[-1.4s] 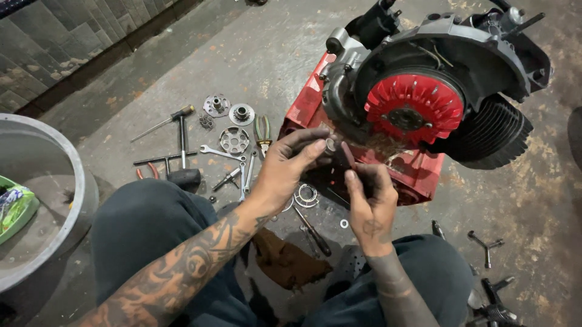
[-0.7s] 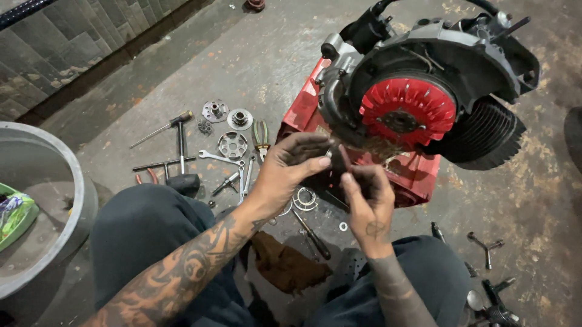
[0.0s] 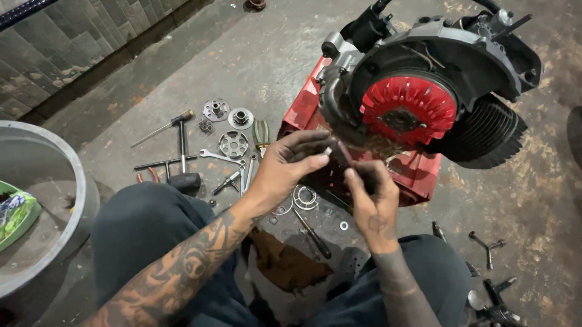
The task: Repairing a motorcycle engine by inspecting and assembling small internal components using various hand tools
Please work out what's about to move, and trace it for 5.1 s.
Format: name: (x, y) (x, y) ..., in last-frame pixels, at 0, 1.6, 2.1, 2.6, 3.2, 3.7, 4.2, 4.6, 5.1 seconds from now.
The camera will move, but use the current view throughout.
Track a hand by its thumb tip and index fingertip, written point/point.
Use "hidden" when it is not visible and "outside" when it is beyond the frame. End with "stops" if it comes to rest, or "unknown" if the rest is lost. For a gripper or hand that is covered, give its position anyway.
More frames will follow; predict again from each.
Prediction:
pink toothbrush: (348, 161) hidden hidden (335, 295) (327, 289) (319, 276) (314, 274) (320, 277) (324, 242)
small metal spring cup: (327, 151) (201, 140) hidden hidden (206, 130) (215, 123) stops
left hand: (331, 163)/(326, 133) (206, 147)/(203, 137) (211, 155)/(209, 146) (205, 140)/(205, 136) (203, 134)/(203, 127) (263, 176)/(267, 167) (281, 216)/(287, 213) (271, 219)/(285, 208) (223, 192)/(231, 176)

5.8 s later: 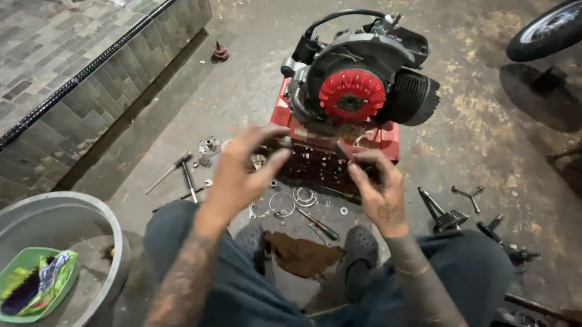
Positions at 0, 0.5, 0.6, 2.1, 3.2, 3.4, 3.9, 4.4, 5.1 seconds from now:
pink toothbrush: (351, 159) (339, 148) (338, 146) (328, 149) (327, 153) (326, 152) (327, 151) (332, 152) (332, 150)
small metal spring cup: (285, 143) (319, 143) (318, 139) (317, 143) (317, 146) (317, 146) (316, 145) (323, 145) (323, 144)
left hand: (287, 155)/(288, 132) (320, 150)/(318, 134) (320, 147)/(317, 133) (320, 150)/(315, 134) (321, 155)/(318, 140) stops
right hand: (349, 166)/(350, 160) (342, 156)/(339, 145) (341, 152)/(340, 143) (329, 158)/(330, 149) (326, 161)/(328, 153) (325, 161)/(328, 152) (323, 158)/(327, 150) (329, 162)/(332, 154) (331, 161)/(334, 153)

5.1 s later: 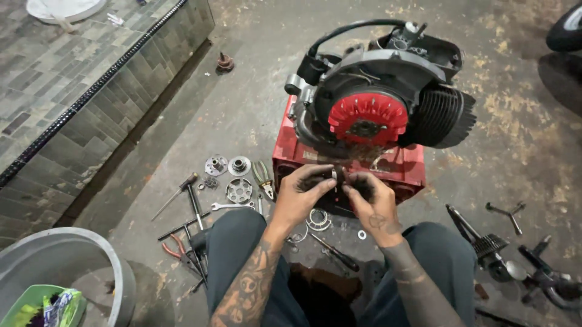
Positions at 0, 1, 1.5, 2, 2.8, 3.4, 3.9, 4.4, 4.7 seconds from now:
pink toothbrush: (345, 177) (339, 180) (336, 183) (337, 183) (337, 182) (334, 184) (338, 182) (335, 182) (333, 184)
small metal spring cup: (334, 174) (326, 175) (324, 175) (331, 182) (327, 181) (327, 184) (328, 184) (324, 181) (321, 182)
left hand: (335, 185)/(331, 169) (329, 183)/(324, 166) (325, 181)/(323, 169) (332, 191)/(330, 180) (332, 192)/(325, 175) (332, 192)/(330, 176) (323, 187)/(325, 173) stops
right hand: (344, 190)/(348, 181) (342, 191)/(344, 183) (338, 194)/(340, 185) (341, 192)/(342, 183) (339, 194)/(339, 184) (339, 195)/(339, 185) (342, 191)/(343, 182) (335, 196)/(338, 186) (334, 196)/(335, 188)

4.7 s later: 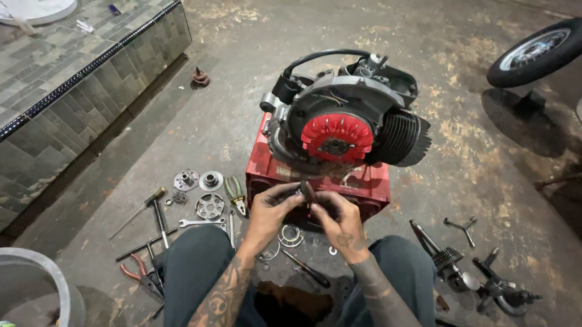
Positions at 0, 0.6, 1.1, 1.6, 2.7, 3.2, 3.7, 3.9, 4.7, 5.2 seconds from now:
pink toothbrush: (311, 195) (316, 210) (315, 205) (313, 202) (312, 215) (311, 213) (307, 196) (303, 196) (326, 213) (315, 217)
small metal spring cup: (299, 193) (301, 191) (303, 196) (303, 196) (298, 192) (294, 195) (295, 194) (288, 192) (290, 192) (290, 206)
left hand: (303, 199)/(300, 185) (303, 196)/(298, 184) (306, 201)/(300, 191) (307, 204)/(302, 190) (301, 200)/(295, 186) (297, 197)/(298, 183) (296, 199)/(293, 184) (291, 197)/(286, 181) (292, 201)/(288, 187) (290, 212)/(289, 195)
right hand: (312, 207)/(313, 199) (309, 208)/(311, 200) (312, 208)/(312, 200) (312, 205)/(313, 198) (308, 208)/(311, 201) (307, 209)/(310, 201) (308, 207)/(310, 201) (308, 206)/(308, 200) (311, 207)/(312, 206) (311, 223)/(314, 219)

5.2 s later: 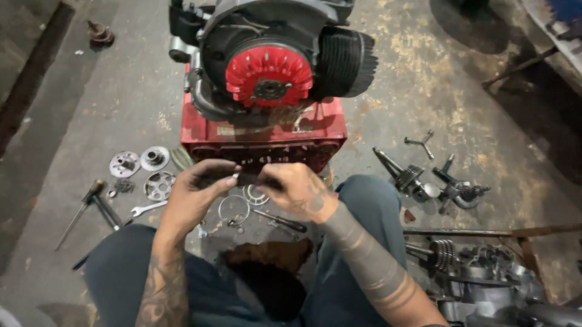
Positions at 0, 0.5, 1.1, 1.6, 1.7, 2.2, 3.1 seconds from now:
pink toothbrush: (264, 182) (253, 171) (252, 149) (248, 158) (243, 164) (252, 162) (248, 181)
small metal spring cup: (236, 175) (234, 163) (230, 155) (235, 164) (230, 165) (230, 165) hidden
left hand: (236, 183)/(232, 163) (236, 172)/(229, 154) (225, 159)/(223, 149) (239, 172)/(223, 147) (236, 173)/(217, 146) (234, 175)/(211, 145) (237, 198)/(221, 157)
right hand: (261, 189)/(263, 184) (258, 172)/(258, 177) (254, 160)/(255, 159) (251, 165)/(251, 165) (251, 167)/(251, 166) (256, 170)/(255, 171) (254, 184)/(255, 182)

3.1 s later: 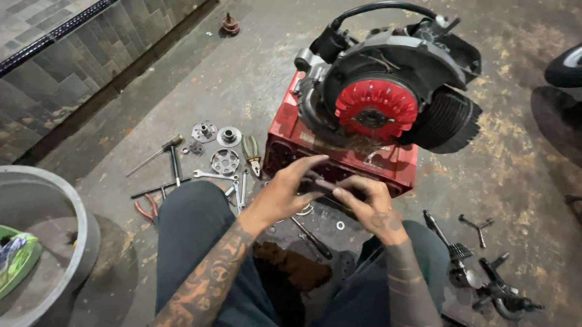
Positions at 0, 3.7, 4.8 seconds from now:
pink toothbrush: (331, 187) hidden outside
left hand: (320, 198)/(325, 158) (202, 165)/(199, 159) (284, 229)/(291, 219)
right hand: (336, 193)/(336, 191) (462, 308)/(451, 300) outside

